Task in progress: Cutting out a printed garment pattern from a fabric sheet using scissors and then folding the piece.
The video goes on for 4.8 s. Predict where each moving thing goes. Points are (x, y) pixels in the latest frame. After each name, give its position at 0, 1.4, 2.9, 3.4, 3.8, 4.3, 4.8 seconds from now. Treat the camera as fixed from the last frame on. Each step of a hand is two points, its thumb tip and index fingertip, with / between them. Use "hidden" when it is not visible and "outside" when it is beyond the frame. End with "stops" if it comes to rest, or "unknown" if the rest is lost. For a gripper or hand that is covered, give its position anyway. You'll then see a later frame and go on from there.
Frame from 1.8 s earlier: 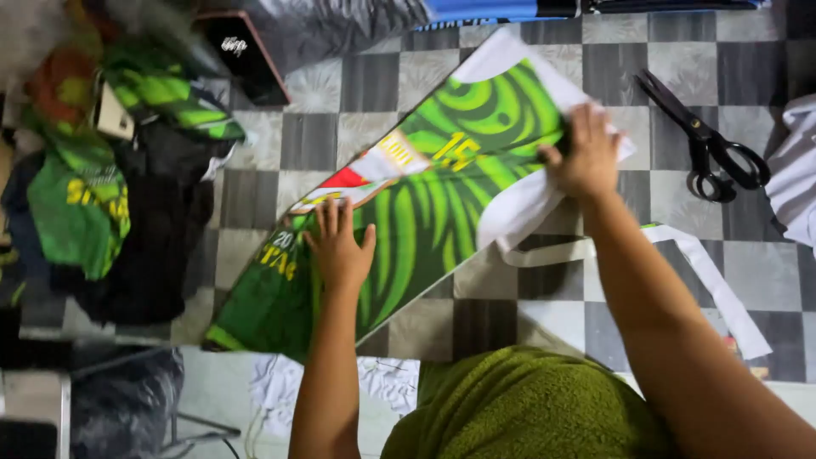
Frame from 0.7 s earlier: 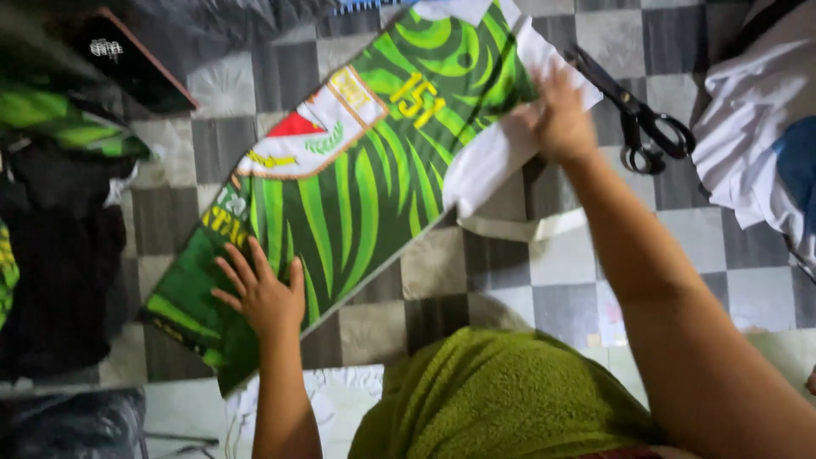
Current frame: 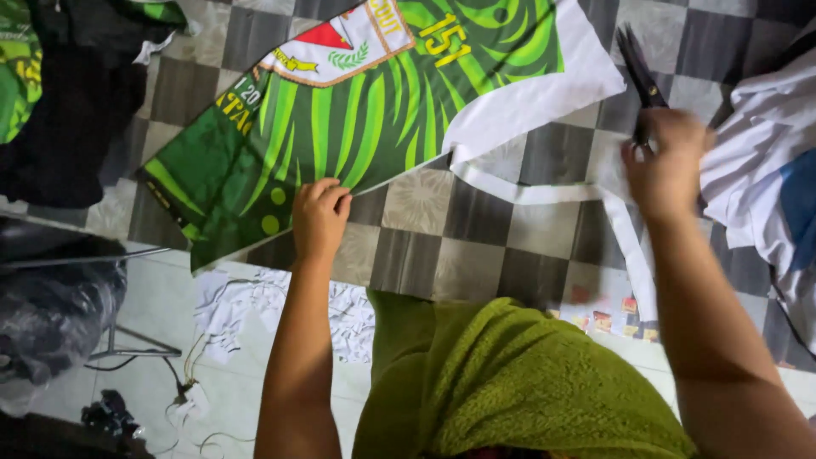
green printed jersey fabric: (376, 96) (362, 95) (361, 95) (355, 94) (361, 94) (365, 96) (376, 88)
left hand: (345, 196)/(346, 189) (343, 187)/(341, 186) (347, 190)/(347, 190) (339, 182)/(339, 181) (352, 188)/(351, 186) (359, 196)/(359, 190) (324, 162)/(289, 130)
right hand: (633, 147)/(642, 117) (434, 156)/(436, 146) (424, 164)/(424, 148) (424, 143)/(423, 138) (462, 131)/(458, 128) (462, 133)/(458, 134) (545, 98)/(575, 64)

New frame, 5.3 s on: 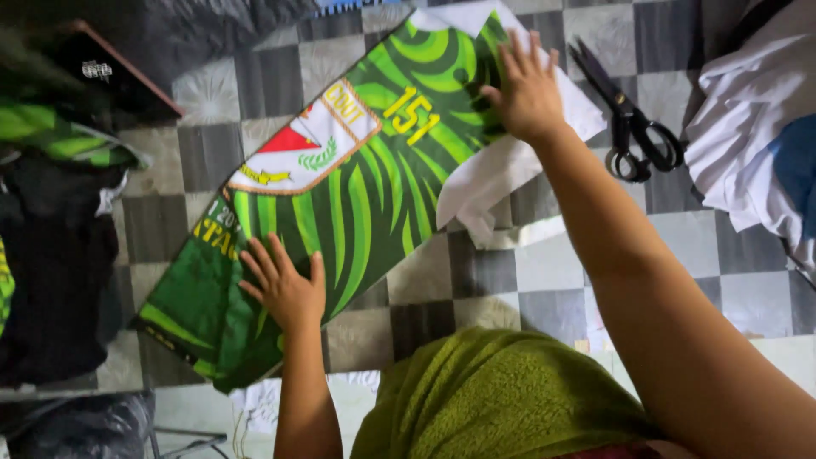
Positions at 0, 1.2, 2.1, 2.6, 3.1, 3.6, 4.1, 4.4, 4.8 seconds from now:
green printed jersey fabric: (363, 179) (371, 197) (352, 196) (348, 194) (349, 194) (358, 190) (362, 186) stops
black scissors: (621, 103) (629, 130) (446, 295) (438, 291) (432, 293) (429, 289) (426, 273) (421, 265) (420, 264)
left hand: (318, 255)/(269, 236) (417, 262)/(416, 250) (411, 248)/(409, 249) (410, 249)/(408, 249) (408, 248)/(408, 248) (210, 232)/(186, 210) (199, 253)/(163, 228) stops
right hand: (482, 88)/(500, 41) (638, 171)/(643, 160) (450, 332)/(445, 334) (429, 319)/(429, 321) (419, 324)/(421, 328) (413, 323)/(416, 330) (411, 301)/(412, 312) (403, 288)/(402, 300) (399, 289)/(399, 300)

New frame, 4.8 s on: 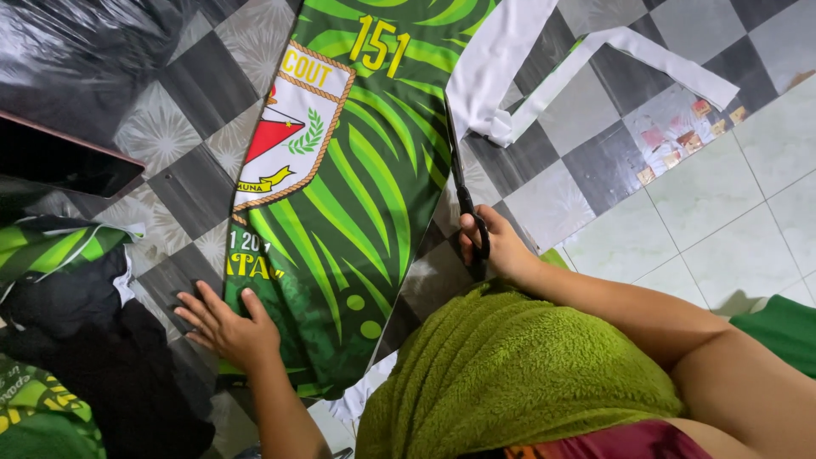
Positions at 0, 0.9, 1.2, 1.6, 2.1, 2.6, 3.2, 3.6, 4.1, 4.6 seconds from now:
green printed jersey fabric: (360, 140) (362, 142) (361, 143) (363, 142) (363, 142) (364, 144) (366, 144) (367, 144) (370, 157) (419, 154)
black scissors: (462, 186) (449, 160) (448, 160) (448, 164) (444, 163) (443, 153) (443, 139) (516, 205) outside outside
left hand: (247, 293)/(199, 285) (243, 291)/(200, 284) (244, 291)/(200, 285) (243, 291)/(200, 284) (245, 290)/(201, 284) (245, 290)/(202, 284) (248, 290)/(205, 283) (249, 294)/(203, 286) (334, 258)/(292, 236) (423, 258)/(375, 246)
right hand: (457, 217)/(460, 230) (446, 188)/(455, 207) (445, 189)/(450, 205) (446, 191)/(446, 212) (445, 193)/(440, 213) (439, 179)/(433, 208) (438, 161)/(433, 181) (532, 239)/(524, 241) (521, 37)/outside outside

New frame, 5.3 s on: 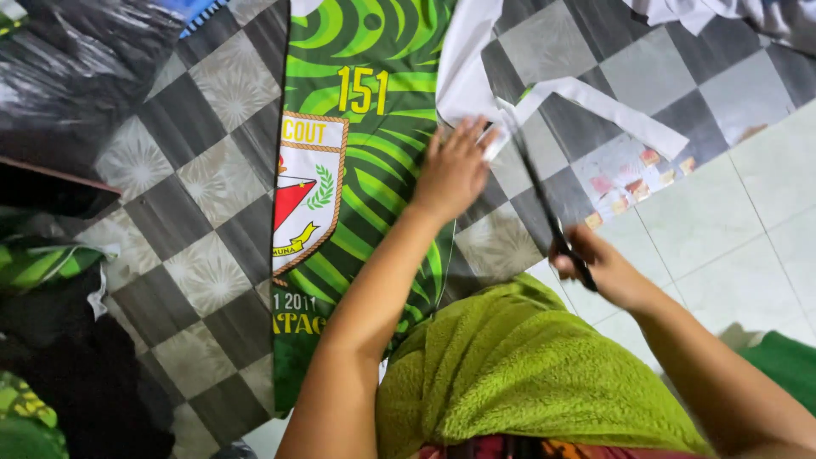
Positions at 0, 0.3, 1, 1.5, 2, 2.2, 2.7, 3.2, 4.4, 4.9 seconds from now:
black scissors: (551, 219) (502, 229) (474, 181) (448, 158) (445, 154) (445, 154) (443, 151) (441, 150) (431, 127) (427, 117)
left hand: (487, 167)/(501, 129) (401, 125)/(398, 115) (436, 162)/(429, 159) (437, 160)/(430, 157) (362, 110)/(350, 85) (338, 116)/(308, 79) (340, 121)/(305, 80) (338, 123)/(303, 84) (337, 126)/(297, 89) (335, 129)/(294, 95)
right hand: (548, 263)/(549, 246) (507, 266)/(510, 272) (483, 216)/(487, 227) (447, 181)/(453, 195) (443, 175)/(444, 194) (444, 176)/(443, 196) (439, 176)/(444, 197) (434, 175)/(439, 197) (422, 149)/(424, 177) (421, 138)/(425, 167)

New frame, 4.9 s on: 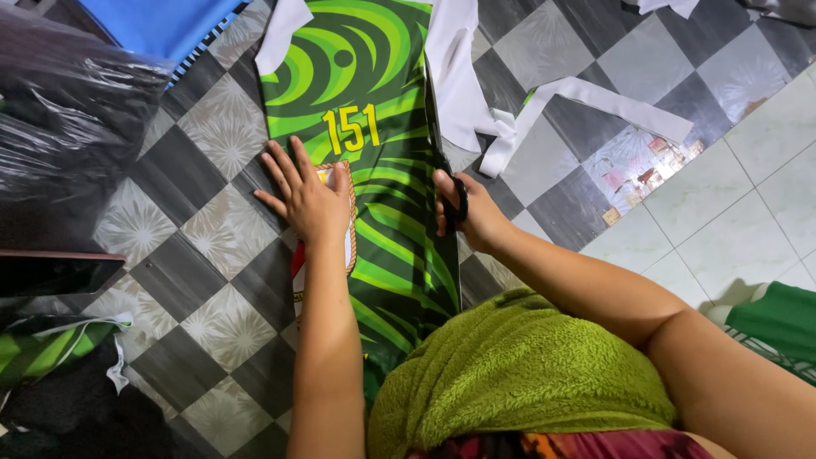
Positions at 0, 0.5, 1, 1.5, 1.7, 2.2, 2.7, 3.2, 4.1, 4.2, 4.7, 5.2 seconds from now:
green printed jersey fabric: (376, 217) (378, 220) (380, 222) (382, 223) (382, 224) (386, 229) stops
black scissors: (436, 147) (435, 143) (431, 136) (426, 133) (425, 129) (424, 129) (421, 130) (418, 123) (410, 108) (409, 104) (405, 92) (400, 68)
left hand: (339, 168)/(293, 140) (338, 174)/(290, 149) (342, 180)/(292, 157) (343, 185)/(292, 160) (343, 185)/(292, 160) (349, 194)/(297, 176) (351, 198)/(298, 180) (352, 201)/(298, 187) (355, 205)/(298, 190) stops
right hand: (433, 170)/(439, 196) (428, 169)/(438, 194) (423, 161)/(432, 185) (419, 157)/(429, 181) (416, 155)/(426, 179) (416, 153)/(427, 177) (412, 154)/(425, 176) (407, 147)/(420, 172) (401, 128)/(413, 152) (401, 126)/(412, 149) (396, 116)/(410, 141) (392, 91)/(406, 121)

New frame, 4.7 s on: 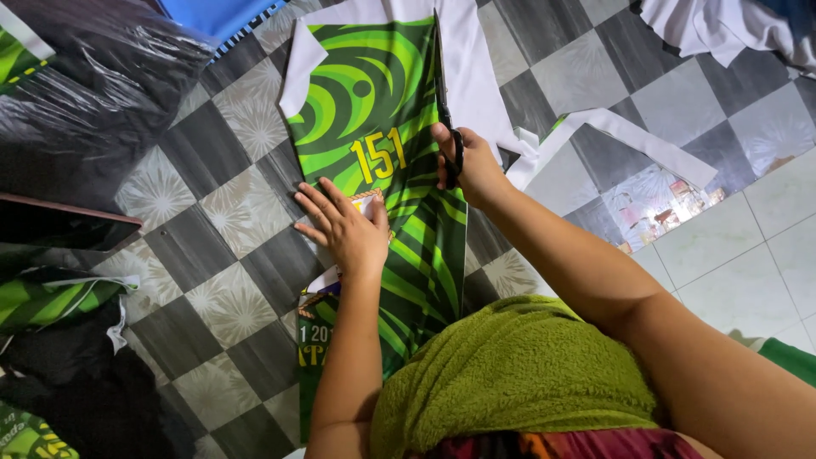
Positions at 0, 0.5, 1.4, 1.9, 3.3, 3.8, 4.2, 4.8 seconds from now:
green printed jersey fabric: (403, 235) (405, 237) (404, 240) (406, 249) (385, 294) (375, 276) (372, 272) (349, 277)
black scissors: (442, 99) (441, 76) (443, 57) (477, 50) (738, 150) (553, 207) (636, 122) (541, 99)
white fabric offcut strip: hidden hidden hidden (524, 164) (577, 146) (608, 147) (658, 188) (695, 165)
left hand: (374, 202)/(321, 181) (375, 203)/(321, 183) (376, 201)/(319, 184) (376, 201)/(320, 185) (324, 372)/(276, 380) (292, 310)/(239, 306) (282, 312)/(223, 323) (390, 63)/(379, 18)
right hand: (430, 122)/(439, 148) (431, 97)/(438, 128) (437, 75)/(444, 100) (469, 62)/(477, 85) (806, 208)/(803, 159) (589, 230)/(582, 189) (662, 182)/(668, 117) (552, 154)/(553, 139)

